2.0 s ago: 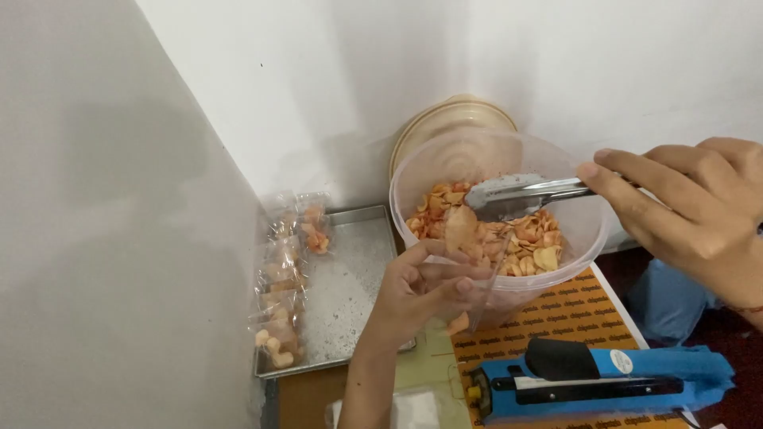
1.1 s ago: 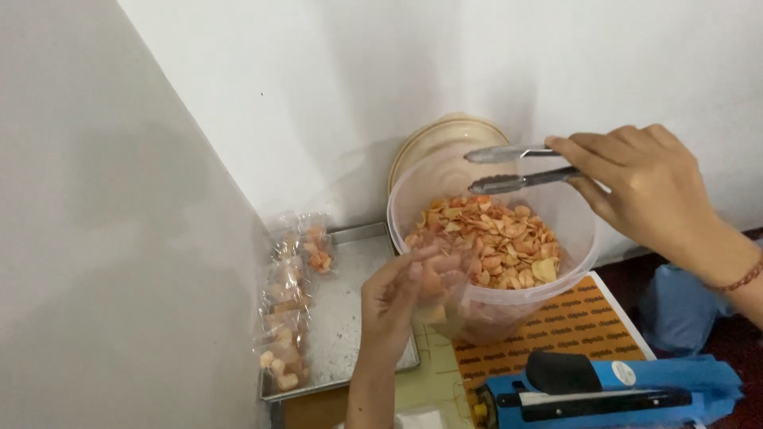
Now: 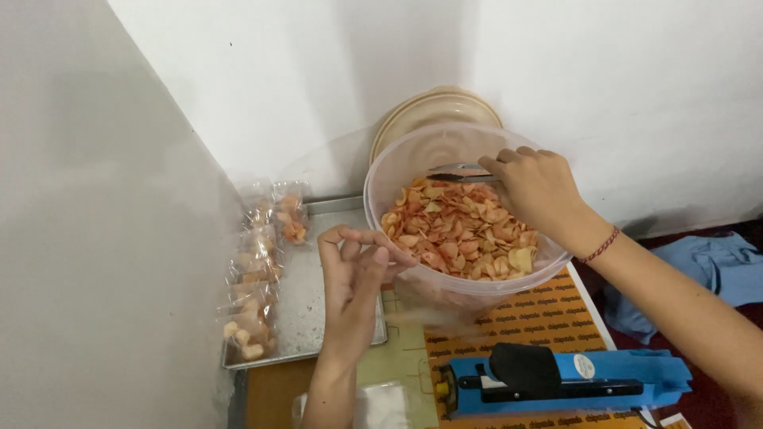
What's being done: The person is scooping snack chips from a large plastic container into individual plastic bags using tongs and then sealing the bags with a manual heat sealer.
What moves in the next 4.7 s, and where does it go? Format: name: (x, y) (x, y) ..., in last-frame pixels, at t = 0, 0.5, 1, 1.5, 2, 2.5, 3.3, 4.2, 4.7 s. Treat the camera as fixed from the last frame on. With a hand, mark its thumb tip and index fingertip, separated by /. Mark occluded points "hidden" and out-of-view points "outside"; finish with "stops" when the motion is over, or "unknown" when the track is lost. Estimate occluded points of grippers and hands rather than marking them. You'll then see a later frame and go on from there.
metal tongs: (477, 174) (470, 182) (472, 182) (472, 183) (473, 182) (481, 177) (477, 186) (439, 183) (445, 182)
small clear plastic bag of chips: (432, 298) (450, 343) (450, 343) (446, 339) (442, 329) (387, 310) (394, 230) (376, 230) (375, 228)
stack of empty plastic bags: (370, 405) (370, 405) (370, 405) (341, 428) (364, 408) stops
left hand: (382, 253)/(367, 238) (382, 280)/(387, 266) (426, 391)/(465, 369) (413, 372)/(422, 352) (412, 349)/(431, 338) (403, 360)/(391, 349) (411, 250)/(397, 222) (396, 238)/(374, 221) (391, 235)/(373, 225)
right hand: (491, 180)/(486, 166) (489, 186)/(479, 169) (490, 185)/(479, 164) (489, 185)/(476, 167) (494, 186)/(477, 165) (488, 190)/(487, 161) (499, 195)/(487, 175) (468, 176)/(465, 173) (478, 173)/(457, 163)

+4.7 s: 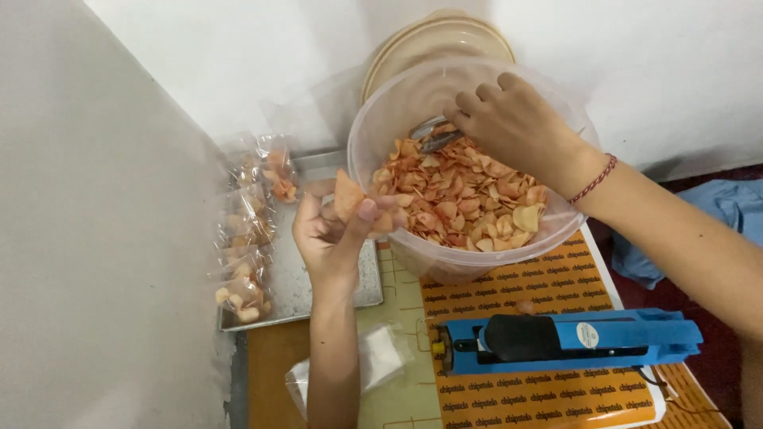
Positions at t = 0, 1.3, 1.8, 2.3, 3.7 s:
metal tongs: (442, 131) (441, 102) (473, 58) (611, 2) (686, 77)
small clear plastic bag of chips: (355, 193) (352, 176) (360, 165) (359, 177) (392, 212)
curved yellow chip: hidden (374, 116) (372, 34) outside (498, 82)
left hand: (369, 203)/(351, 190) (379, 197)/(350, 168) (374, 194)/(361, 155) (380, 219)/(362, 161) (413, 237)/(389, 195)
right hand: (481, 119)/(457, 107) (469, 108)/(468, 98) (495, 65)/(493, 40) (618, 9)/outside (748, 78)/(723, 22)

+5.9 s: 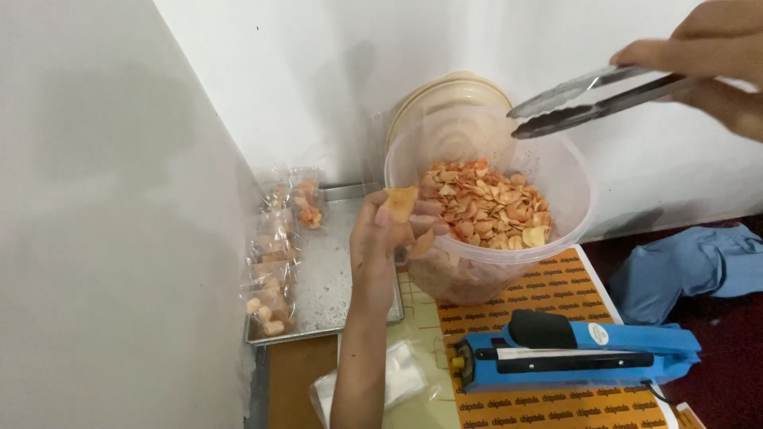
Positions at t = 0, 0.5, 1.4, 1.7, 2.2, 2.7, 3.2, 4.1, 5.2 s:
metal tongs: (608, 93) (515, 173) (515, 176) (508, 181) (503, 182) (506, 184) (508, 178) (511, 174) (614, 132)
small clear plastic bag of chips: (405, 209) (406, 208) (423, 205) (425, 204) (421, 204) (411, 205) (414, 206) (415, 203) (470, 213)
curved yellow chip: (402, 201) (400, 208) (418, 203) (421, 202) (417, 204) (407, 199) (410, 200) (410, 199) (463, 226)
left hand: (387, 209)/(410, 199) (389, 216)/(402, 202) (403, 211)/(417, 195) (406, 211)/(420, 195) (403, 210)/(420, 195) (394, 204)/(406, 191) (398, 205)/(412, 191) (400, 202)/(411, 191) (473, 249)/(470, 219)
right hand: (659, 98)/(617, 60) (566, 153)/(530, 152) (549, 172)/(539, 162) (544, 170)/(530, 165) (541, 167)/(530, 168) (552, 161)/(519, 165) (563, 156)/(522, 157) (550, 156)/(518, 159) (706, 120)/(657, 92)

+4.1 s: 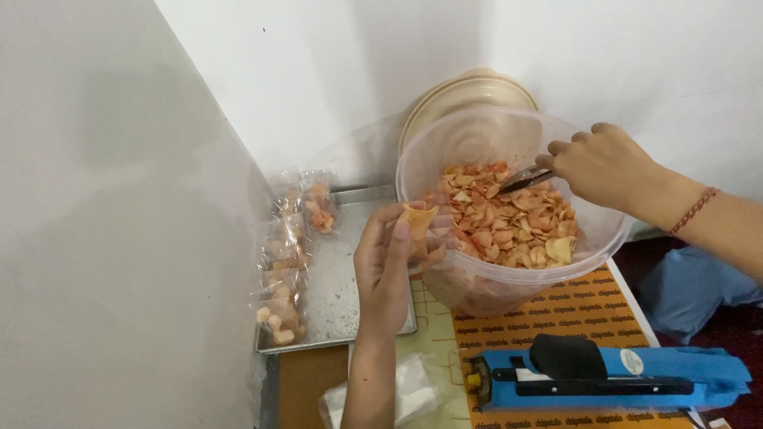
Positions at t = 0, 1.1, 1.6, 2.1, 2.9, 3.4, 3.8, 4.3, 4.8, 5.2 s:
metal tongs: (533, 178) (657, 139) (640, 154) (578, 165) (500, 201) stops
small clear plastic bag of chips: (423, 224) (485, 236) (503, 244) (450, 224) (529, 280) outside outside outside outside outside
curved yellow chip: (418, 219) (477, 251) (494, 262) (445, 226) hidden hidden hidden hidden hidden hidden
pale orange chip: hidden (534, 148) (518, 189) (442, 200) hidden hidden hidden hidden hidden hidden
left hand: (406, 224)/(420, 210) (488, 278)/(485, 242) (498, 293)/(506, 254) (471, 245)/(464, 211) (547, 306)/(531, 259) outside outside outside outside outside
right hand: (577, 160)/(542, 163) outside/(715, 99) outside/(691, 115) (605, 191)/(587, 128) (572, 282)/(556, 225) outside outside outside outside outside

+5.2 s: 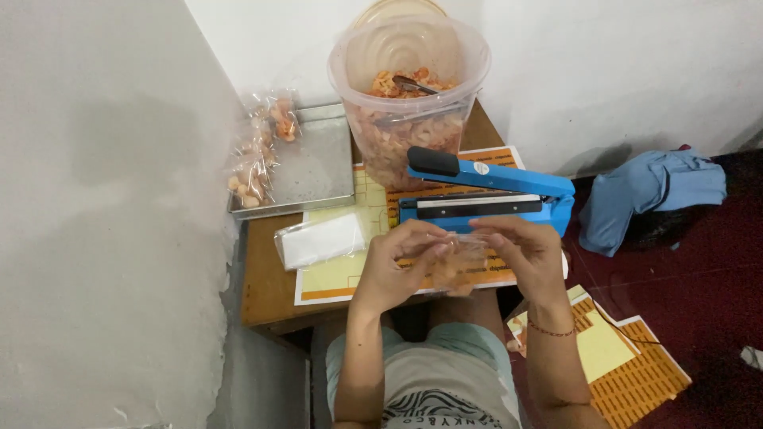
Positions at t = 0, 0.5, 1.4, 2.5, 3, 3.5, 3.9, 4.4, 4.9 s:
left hand: (445, 247)/(451, 233) (461, 260)/(461, 249) (453, 240)/(457, 238) (449, 223)/(447, 218) (442, 228)/(448, 226) (446, 220)/(453, 220) (437, 221)/(441, 219) (446, 236)/(453, 209) (478, 246)/(477, 239)
right hand: (487, 233)/(474, 220) (458, 251)/(458, 245) (470, 242)/(478, 245) (470, 216)/(465, 224) (450, 231)/(452, 227) (473, 226)/(478, 229) (472, 226)/(469, 230) (488, 225)/(484, 227) (480, 226)/(477, 230)

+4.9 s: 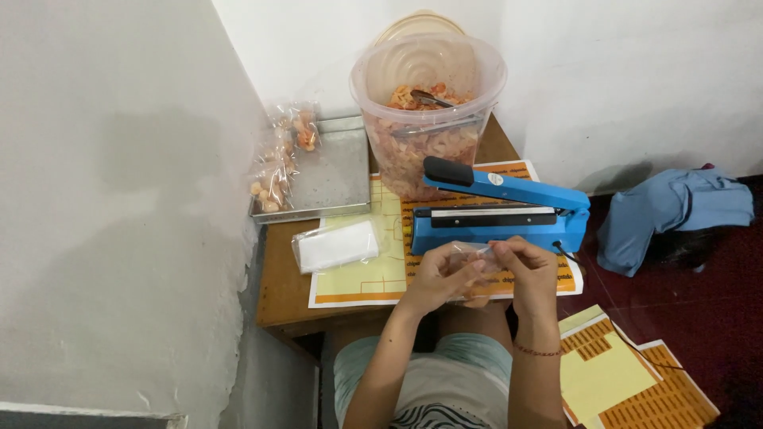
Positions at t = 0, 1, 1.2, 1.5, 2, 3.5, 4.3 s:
small clear plastic bag of chips: (476, 271) (467, 284) (467, 286) (468, 290) (467, 290) (473, 290) (487, 249)
left hand: (493, 261)/(493, 254) (486, 285)/(483, 278) (490, 290)/(493, 276) (494, 295)/(491, 287) (488, 292)/(479, 291) (490, 282)/(491, 290) (493, 214)/(491, 233)
right hand: (495, 242)/(493, 246) (474, 261)/(471, 261) (479, 256)/(479, 262) (479, 261)/(480, 266) (473, 260)/(471, 263) (490, 240)/(486, 253) (461, 166)/(463, 186)

